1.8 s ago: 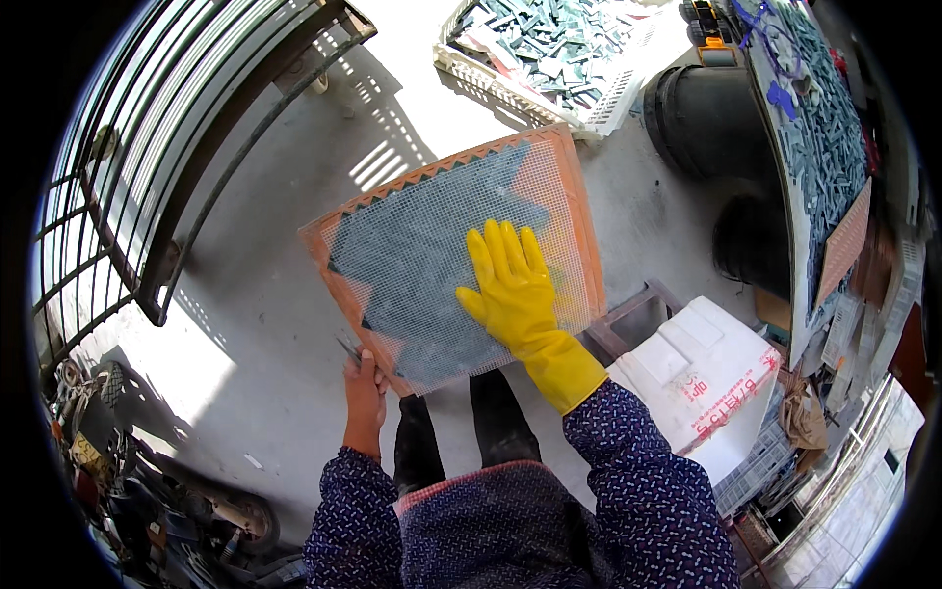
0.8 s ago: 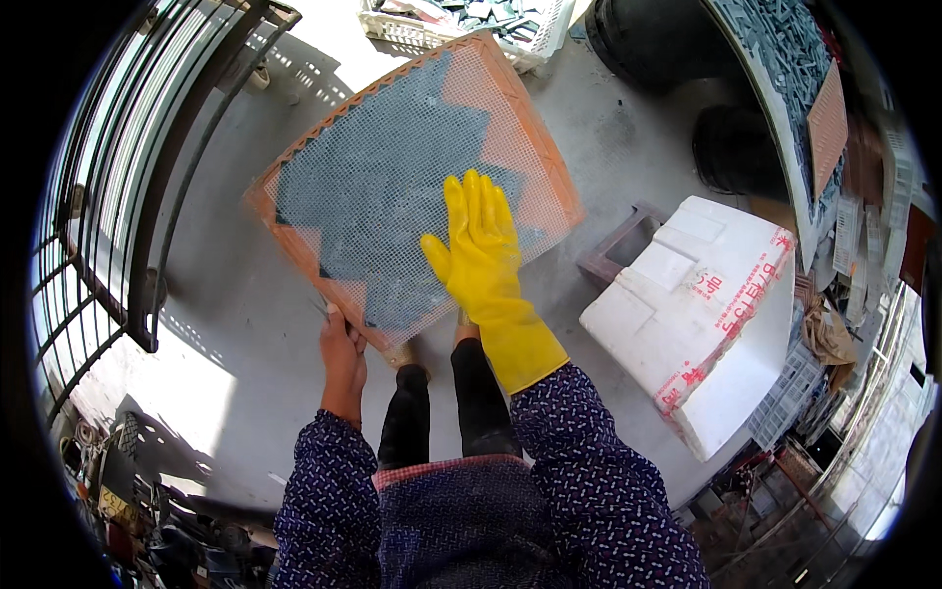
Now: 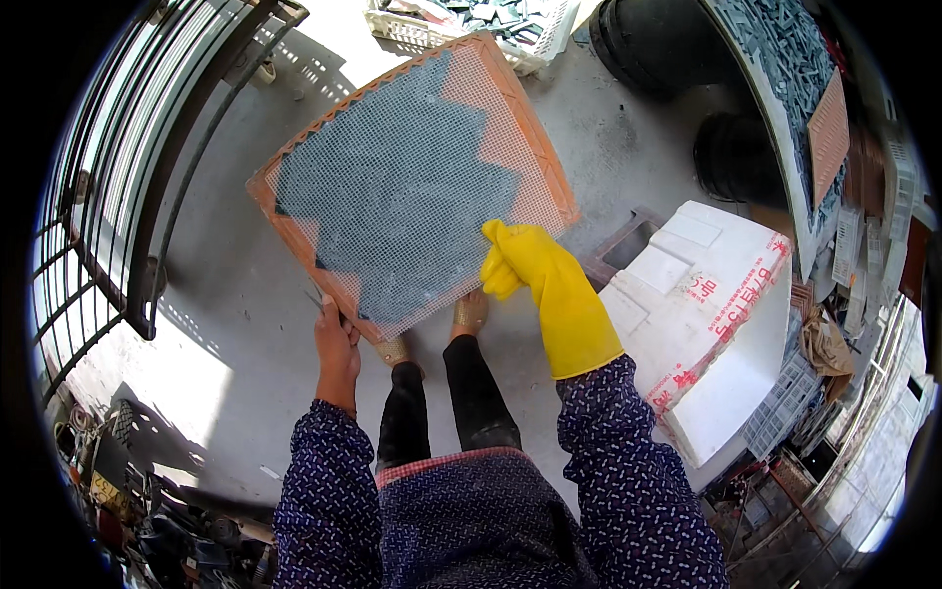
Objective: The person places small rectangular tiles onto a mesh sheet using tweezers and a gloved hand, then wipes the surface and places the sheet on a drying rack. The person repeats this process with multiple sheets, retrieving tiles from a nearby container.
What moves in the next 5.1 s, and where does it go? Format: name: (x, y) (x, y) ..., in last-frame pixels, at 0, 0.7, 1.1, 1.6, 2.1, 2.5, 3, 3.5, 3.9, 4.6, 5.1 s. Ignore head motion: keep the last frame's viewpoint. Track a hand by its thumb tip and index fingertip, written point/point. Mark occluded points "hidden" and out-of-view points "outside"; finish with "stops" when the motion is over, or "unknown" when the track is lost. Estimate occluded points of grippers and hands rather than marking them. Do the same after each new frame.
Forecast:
metal tweezers: (318, 300) (322, 306) (324, 297) (333, 289) (323, 291) (335, 292) (326, 295) (327, 294) (318, 297) (311, 294) (312, 293)
right hand: (486, 231)/(489, 261) (387, 291)/(404, 241) (394, 329)/(378, 299) (361, 268)/(370, 220) (342, 166)/(341, 115) (404, 258)/(405, 209) (369, 298)/(348, 265) (321, 282)/(300, 247) (423, 145)/(441, 90) (418, 363)/(402, 329) (388, 334)/(372, 300)

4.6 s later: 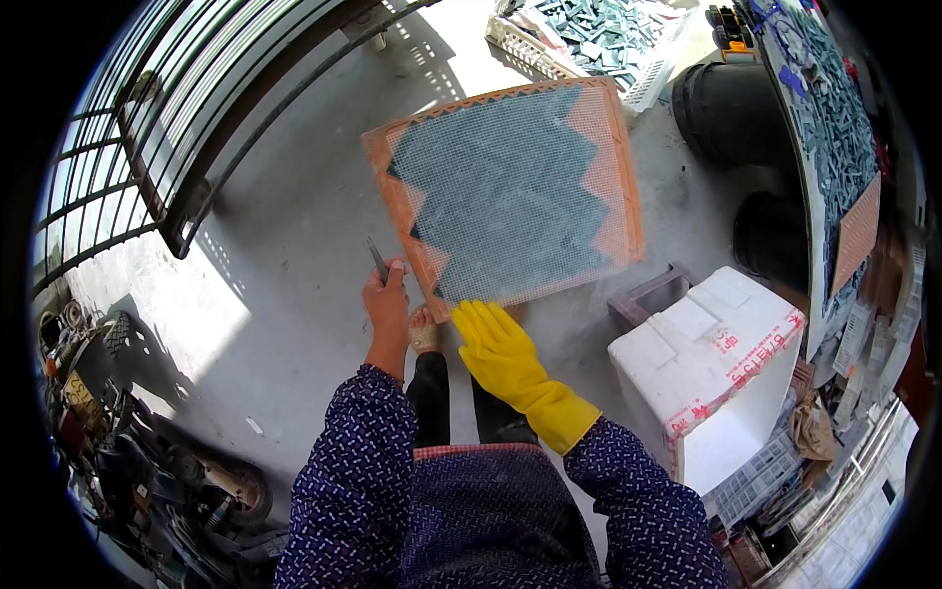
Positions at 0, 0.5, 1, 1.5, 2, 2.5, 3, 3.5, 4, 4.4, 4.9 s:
orange tile tray with mesh backing: (503, 194) (503, 194) (503, 194) (501, 208) (527, 305) (52, 261) hidden hidden hidden hidden hidden
metal tweezers: (378, 261) (380, 260) (371, 264) hidden hidden hidden hidden hidden hidden hidden (192, 380)
left hand: (399, 264)/(403, 264) (395, 258)/(401, 263) (385, 258)/(395, 265) (421, 281)/(424, 282) (424, 461)/(418, 481) (152, 505)/(154, 514) (78, 405)/(86, 411) unknown
right hand: (469, 352)/(465, 316) (450, 317)/(445, 282) (569, 390)/(580, 366) (572, 425)/(571, 410) (634, 417)/(626, 391) (727, 385)/(720, 341) (750, 381)/(746, 321) (757, 452)/(755, 380) outside/(731, 565) (677, 474)/(683, 406) (619, 497)/(626, 456)

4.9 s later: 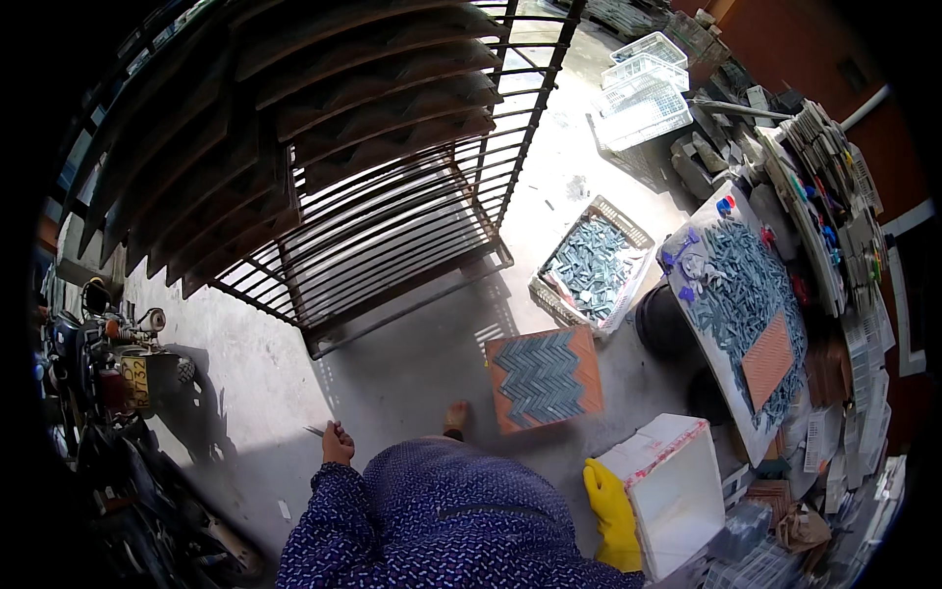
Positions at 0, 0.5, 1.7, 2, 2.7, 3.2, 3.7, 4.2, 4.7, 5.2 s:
metal tweezers: (318, 431) (342, 427) (360, 286) (380, 292) (462, 316) (556, 371) (677, 312) (680, 309) (643, 353) (498, 409)
small gray rectangular tile: hidden hidden hidden hidden hidden hidden hidden (684, 306) (660, 369) (510, 409)
left hand: (326, 420)/(335, 421) (352, 440)/(351, 446) (362, 294)/(361, 280) (389, 320)/(383, 319) (472, 330)/(474, 333) (566, 386)/(560, 390) (674, 318)/(674, 314) (678, 310)/(681, 304) (649, 364)/(649, 368) (504, 418)/(501, 413)
right hand: (589, 472)/(591, 462) (536, 505)/(535, 500) (474, 447)/(476, 451) (479, 455)/(481, 459) (482, 580)/(482, 576) (512, 579)/(506, 580) (539, 571)/(534, 570) outside outside outside

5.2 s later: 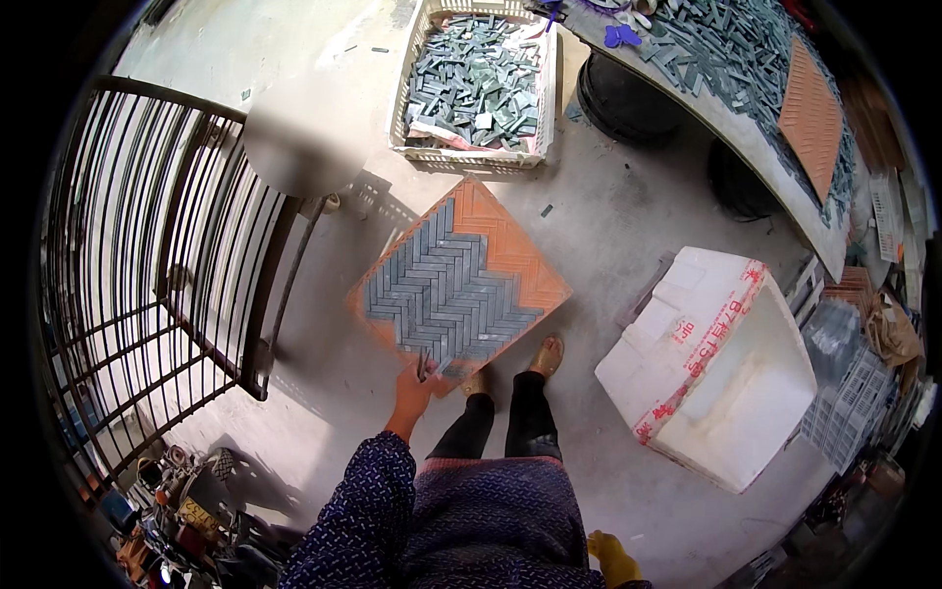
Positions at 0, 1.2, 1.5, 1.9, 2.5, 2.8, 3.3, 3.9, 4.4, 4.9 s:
metal tweezers: (427, 365) (453, 372) (456, 372) (465, 369) (480, 381) (504, 402) (739, 433) (691, 363) (692, 358) (708, 385)
small gray rectangular tile: (431, 368) (443, 362) (446, 363) (455, 363) (455, 365) (455, 365) hidden hidden hidden hidden
left hand: (439, 374)/(434, 366) (448, 371)/(447, 361) (452, 369)/(449, 365) (468, 370)/(459, 366) (467, 388)/(470, 362) (506, 408)/(495, 394) (723, 437)/(720, 428) (689, 365)/(680, 364) (690, 362)/(682, 360) (703, 388)/(697, 390)
right hand: (585, 540)/(587, 536) (596, 534)/(594, 534) (597, 531)/(593, 530) (601, 522)/(594, 525) (598, 520)/(590, 524) (595, 524)/(587, 531) (609, 514)/(604, 515) (606, 538)/(593, 540) (607, 537)/(592, 540) (758, 510)/(745, 505)

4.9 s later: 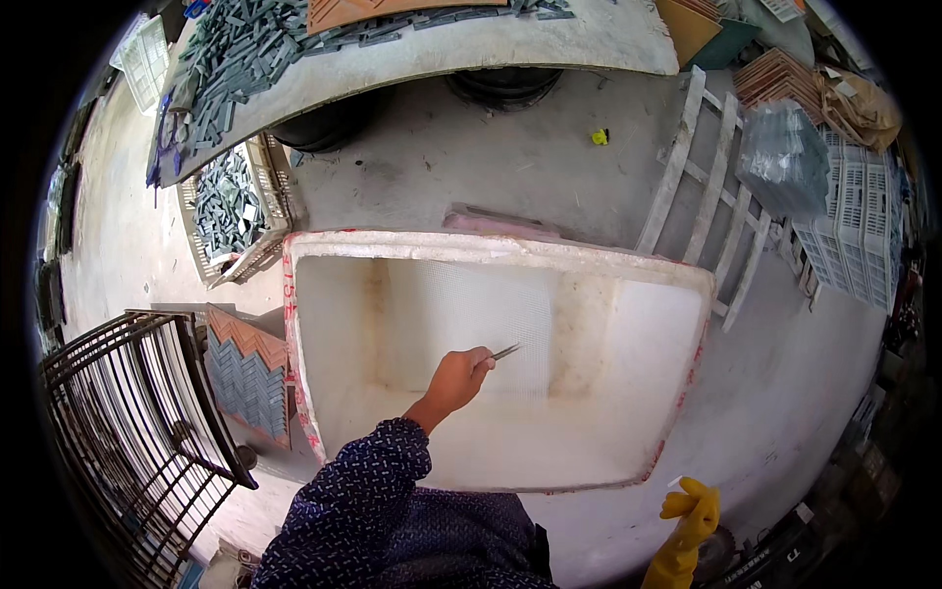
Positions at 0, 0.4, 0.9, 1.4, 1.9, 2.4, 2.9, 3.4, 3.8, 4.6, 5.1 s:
metal tweezers: (503, 353) (500, 378) (398, 453) (321, 518) (341, 520) (365, 511) (358, 509) (354, 506) (356, 504) (363, 504) (367, 508)
white mesh sheet: (474, 327) (473, 331) (452, 373) (308, 495) (237, 410) (259, 387) (262, 384) (264, 377) (255, 379) (261, 376) (247, 383)
left hand: (491, 362)/(486, 366) (486, 385)/(483, 386) (397, 467)/(411, 473) (315, 515)/(325, 518) (347, 530)/(354, 530) (365, 520)/(374, 520) (360, 518)/(367, 517) (357, 516)/(363, 516) (358, 516)/(365, 516) (365, 516)/(372, 517) (367, 517)/(374, 515)
right hand: (702, 490)/(680, 484) (520, 396)/(537, 349) (490, 414)/(478, 384) outside/(331, 568) (228, 399)/(231, 395) (248, 359)/(252, 363) (249, 357)/(254, 362) (253, 358)/(257, 359) (237, 358)/(250, 355) (228, 328)/(244, 315) (240, 387)/(220, 365)

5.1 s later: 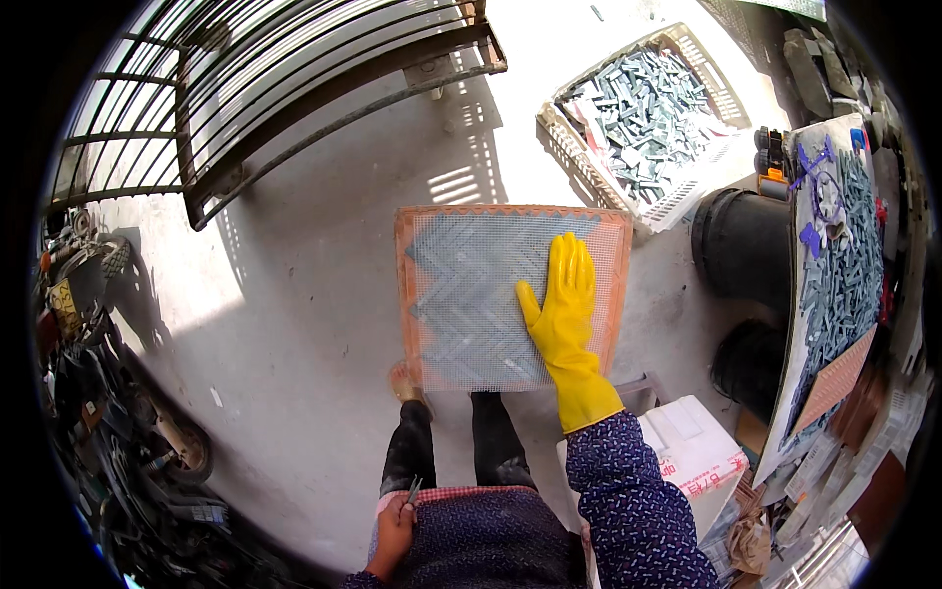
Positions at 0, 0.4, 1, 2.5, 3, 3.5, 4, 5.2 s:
metal tweezers: (412, 493) (401, 481) (398, 477) (391, 473) (400, 478) (410, 492) stops
left hand: (409, 505)/(416, 506) (396, 493)/(401, 490) (390, 487)/(393, 480) (383, 485)/(387, 481) (395, 488)/(398, 487) (405, 499)/(408, 496) stops
right hand: (507, 295)/(536, 248) (500, 272)/(541, 232) (511, 239)/(555, 209) (538, 294)/(562, 250) (516, 332)/(532, 287) (411, 351)/(423, 311) (430, 337)/(454, 301) (448, 371)/(447, 335)

